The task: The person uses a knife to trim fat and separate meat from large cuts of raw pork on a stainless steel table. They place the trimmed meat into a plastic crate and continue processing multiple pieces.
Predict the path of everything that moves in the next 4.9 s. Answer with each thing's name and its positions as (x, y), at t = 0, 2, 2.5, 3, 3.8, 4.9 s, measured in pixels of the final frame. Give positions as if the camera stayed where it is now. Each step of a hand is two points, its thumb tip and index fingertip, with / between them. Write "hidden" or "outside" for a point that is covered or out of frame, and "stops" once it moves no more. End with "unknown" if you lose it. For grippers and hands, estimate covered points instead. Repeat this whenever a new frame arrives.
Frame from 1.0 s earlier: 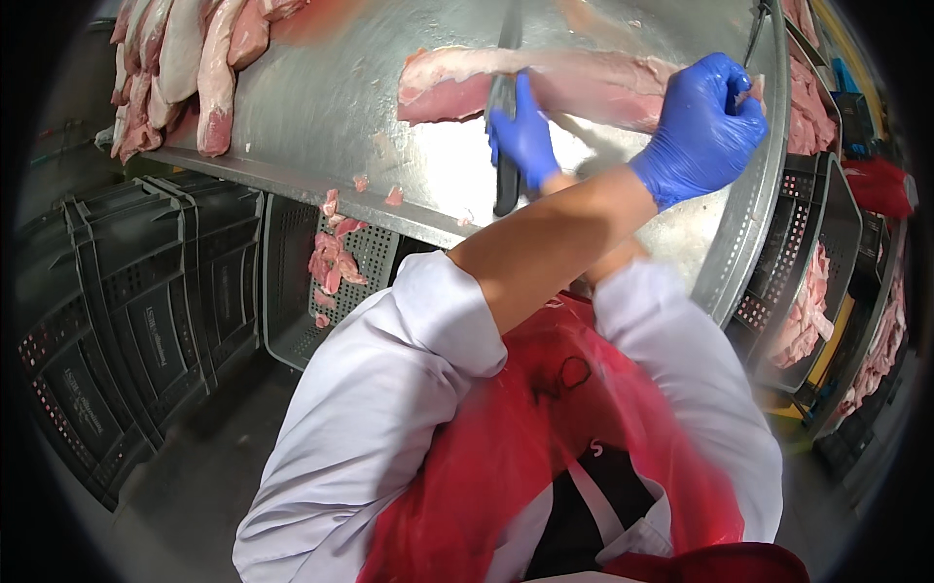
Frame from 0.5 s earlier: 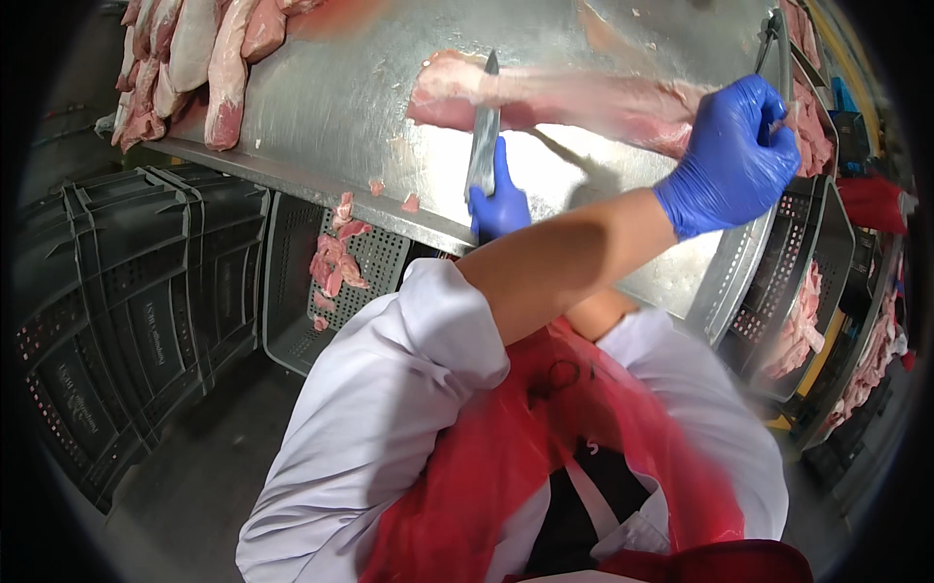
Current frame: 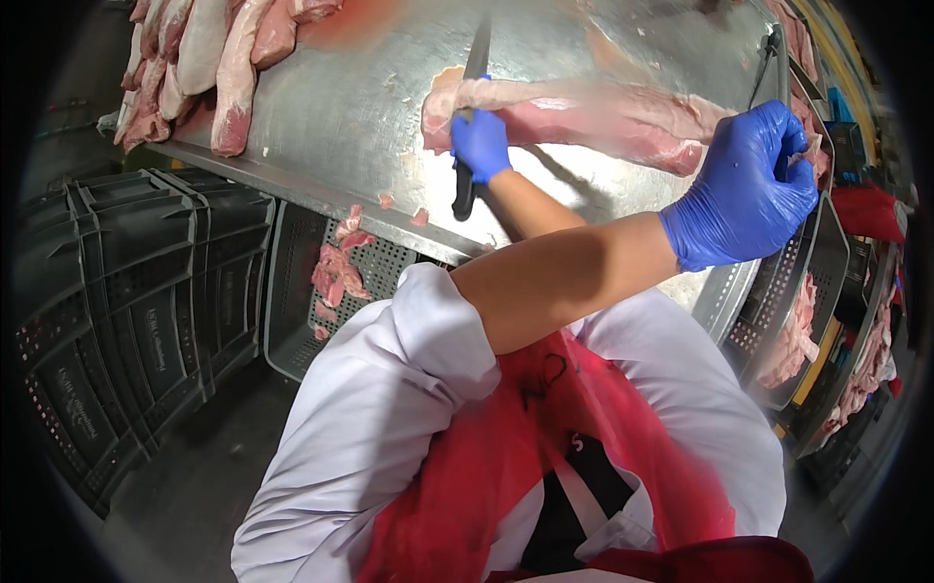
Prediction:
large knife with black handle: (471, 102) (727, 367) (631, 271) (426, 82) (461, 129) (449, 165)
trimmed pork loin: (576, 120) (576, 120) (576, 120) (564, 113) (555, 119) (548, 119)
right hand: (450, 139)/(455, 135) (710, 397)/(732, 366) (646, 308)/(653, 264) (456, 111)/(437, 70) (481, 171)/(473, 119) (474, 202)/(463, 153)

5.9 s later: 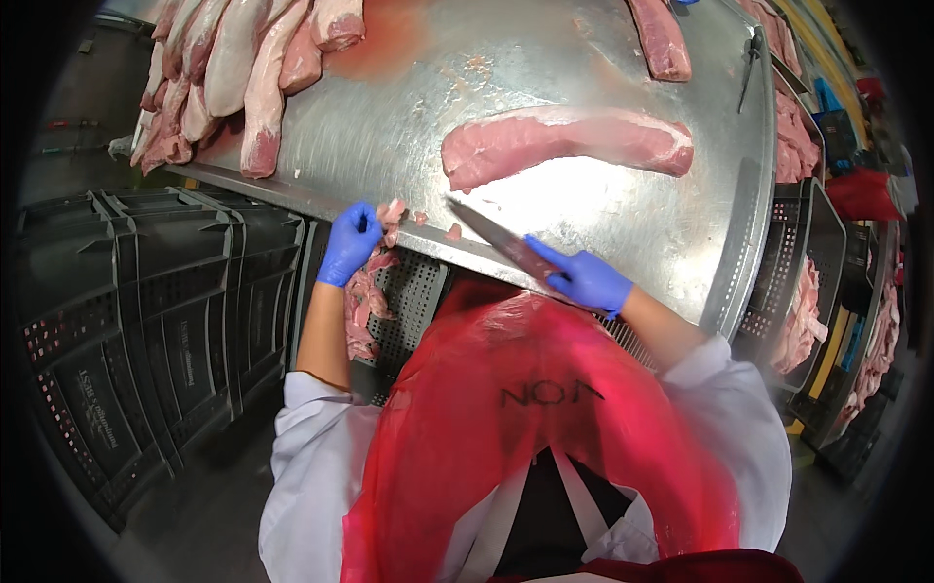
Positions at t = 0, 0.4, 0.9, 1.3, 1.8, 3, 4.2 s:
large knife with black handle: (518, 252) (605, 211) (649, 250) (702, 186) (705, 166) (766, 140) (717, 179)
trimmed pork loin: (563, 138) (563, 138) (563, 138) (589, 123) (570, 166) (562, 150) (562, 150)
left hand: (382, 220)/(378, 205) (483, 239)/(492, 201) (429, 241)/(442, 229) (550, 148)/(556, 105) (634, 191)/(644, 146) (797, 273)/(807, 271) (710, 139)/(698, 136)
right hand: (551, 272)/(532, 232) (615, 264)/(624, 216) (648, 287)/(665, 246) (694, 206)/(718, 184) (699, 180)/(713, 159) (759, 168)/(772, 144) (713, 199)/(723, 171)

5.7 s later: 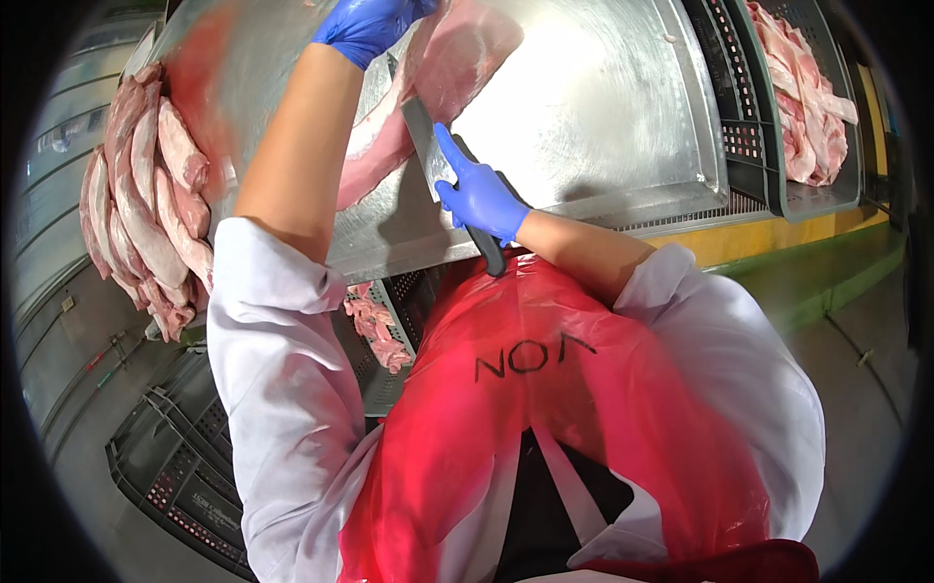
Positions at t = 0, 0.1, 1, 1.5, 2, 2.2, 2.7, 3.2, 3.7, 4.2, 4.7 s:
large knife with black handle: (435, 163) (426, 146) (339, 249) (277, 252) (372, 123) (336, 171) (445, 265) (656, 200) (726, 210) (601, 154) (360, 157)
trimmed pork loin: (423, 95) (423, 95) (423, 95) (423, 95) (423, 95) (384, 127) (368, 136) (452, 107) (543, 164) hidden hidden
long thin pork trimming: (413, 51) (396, 56) (218, 296) (165, 453) (292, 411) hidden hidden hidden hidden hidden hidden
left hand: outside outside (102, 274)/(105, 256) (152, 489)/(136, 482) (257, 364)/(237, 352) (316, 242)/(288, 209) (279, 200)/(268, 184) (477, 25)/outside (535, 146)/(524, 101) (310, 119)/(277, 98) (206, 259)/(197, 269)
right hand: (439, 173)/(436, 116) (419, 149)/(418, 94) (341, 251)/(329, 207) (291, 275)/(277, 234) (369, 140)/(361, 95) (378, 197)/(351, 157) (487, 308)/(466, 253) (663, 261)/(684, 195) (720, 273)/(739, 212) (628, 218)/(633, 145) (387, 213)/(373, 147)

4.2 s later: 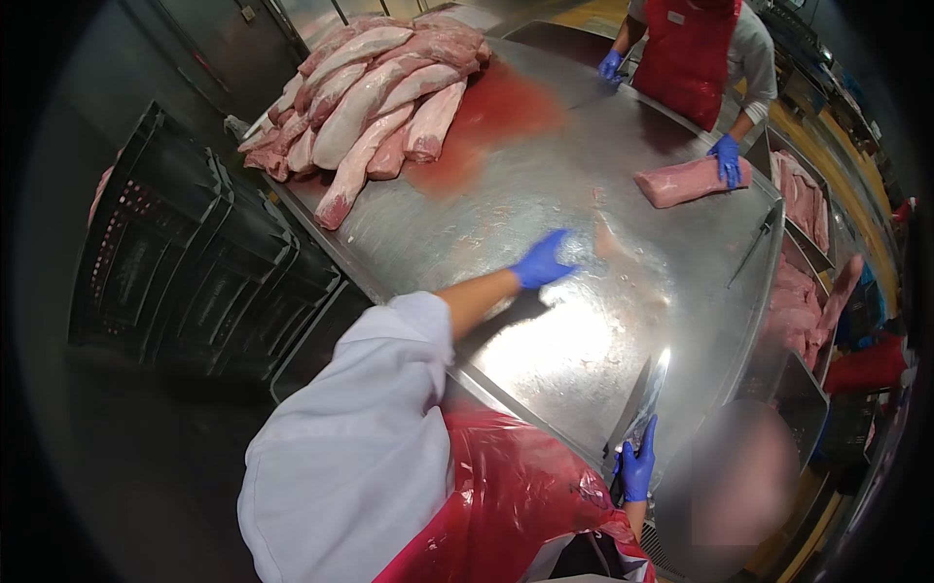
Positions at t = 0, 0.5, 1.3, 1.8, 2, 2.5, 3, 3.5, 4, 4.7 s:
large knife with black handle: (642, 411) (559, 301) (594, 364) (590, 392) (618, 394) (648, 424) (681, 422) (693, 386) (678, 328) (670, 314)
pork loin with fat cap: (359, 163) (357, 133) (350, 166) (377, 179) (391, 211) (421, 272) (576, 279) (634, 300) (641, 320) (652, 312)
left hand: (583, 267)/(574, 230) (354, 169)/(338, 161) (368, 207)/(352, 206) (398, 223)/(387, 223) (414, 264)/(403, 260) (420, 238)/(375, 219) (588, 277)/(584, 230) (659, 286)/(655, 260) (673, 294)/(683, 264) (674, 292)/(688, 270)
right hand: (627, 446)/(657, 418) (547, 339)/(575, 308) (578, 411)/(605, 379) (576, 436)/(603, 403) (608, 433)/(631, 400) (637, 460)/(662, 433) (666, 451)/(690, 432) (677, 406)/(699, 392) (697, 319)/(710, 309) (679, 289)/(700, 279)

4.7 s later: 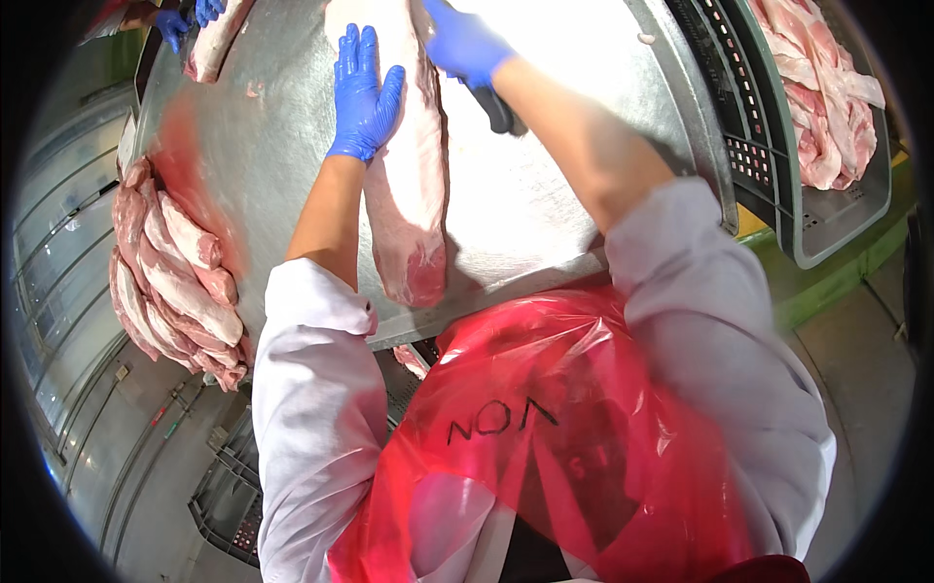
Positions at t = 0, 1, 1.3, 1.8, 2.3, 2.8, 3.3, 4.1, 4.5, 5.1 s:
large knife with black handle: (460, 66) (438, 115) (462, 228) (615, 306) (699, 258) (711, 193) (462, 32) (400, 210) (387, 257) (538, 266)
pork loin with fat cap: (404, 153) (408, 154) (421, 159) (412, 137) (438, 151) (434, 171) (445, 188) stops
thick strip of pork: hidden hidden hidden hidden hidden hidden (367, 57) (300, 106) (231, 187) hidden
left hand: (401, 69)/(370, 29) (378, 62)/(345, 30) (383, 72)/(359, 40) (418, 121)/(365, 87) (387, 171)/(384, 168) (390, 244)/(377, 221) (391, 79)/(383, 65) (311, 113)/(316, 93) (233, 195)/(235, 167) (312, 352)/(289, 337)
right hand: (417, 38)/outside (440, 126)/(431, 68) (480, 255)/(474, 195) (609, 364)/(631, 315) (690, 302)/(723, 241) (708, 239)/(735, 162) (491, 78)/(479, 9) (427, 227)/(389, 191) (439, 275)/(385, 242) (577, 307)/(563, 242)

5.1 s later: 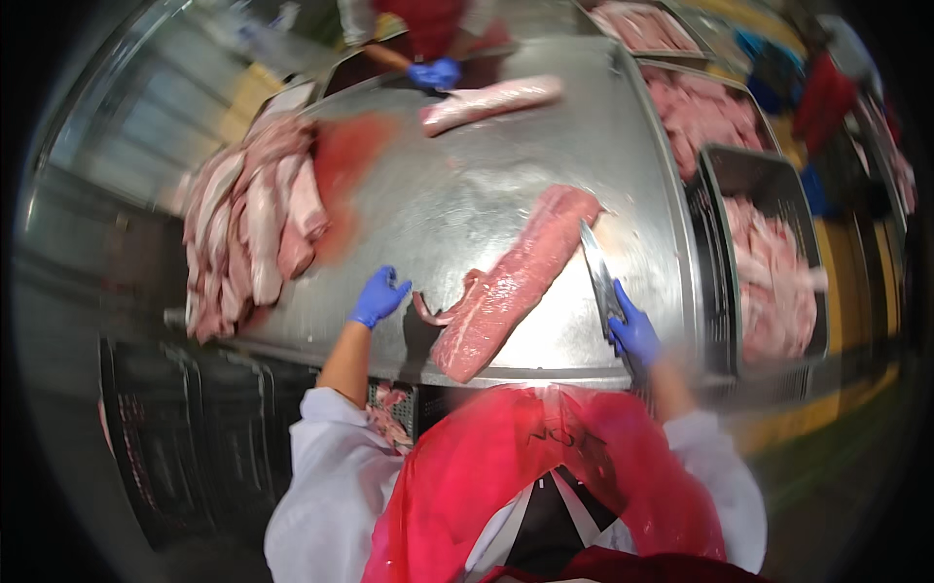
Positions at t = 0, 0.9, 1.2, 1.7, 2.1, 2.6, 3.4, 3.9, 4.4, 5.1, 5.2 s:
large knife with black handle: (603, 289) (603, 302) (620, 300) (624, 326) (598, 307) (597, 308) (600, 311) (587, 283) (525, 262) (514, 301) (511, 302)
narrow flap of pork: (445, 308) (445, 308) (445, 308) (448, 302) (448, 303) (459, 306) (459, 306) (459, 306) (468, 275) stops
left hand: (406, 285)/(385, 271) (216, 333)/(188, 301) (380, 302)/(364, 258) (482, 293)/(475, 285) (464, 302)/(460, 282) (238, 352)/(209, 337) (214, 350)/(185, 335) (425, 304)/(402, 264) (475, 276)/(473, 263) (456, 254)/(459, 246) (454, 255)/(457, 246)
right hand: (613, 320)/(618, 281) (608, 330)/(623, 285) (620, 335)/(637, 293) (626, 355)/(643, 312) (606, 336)/(617, 292) (608, 335)/(614, 292) (610, 336)/(618, 291) (591, 306)/(598, 263) (525, 271)/(528, 235) (527, 309)/(502, 282) (524, 310)/(499, 285)

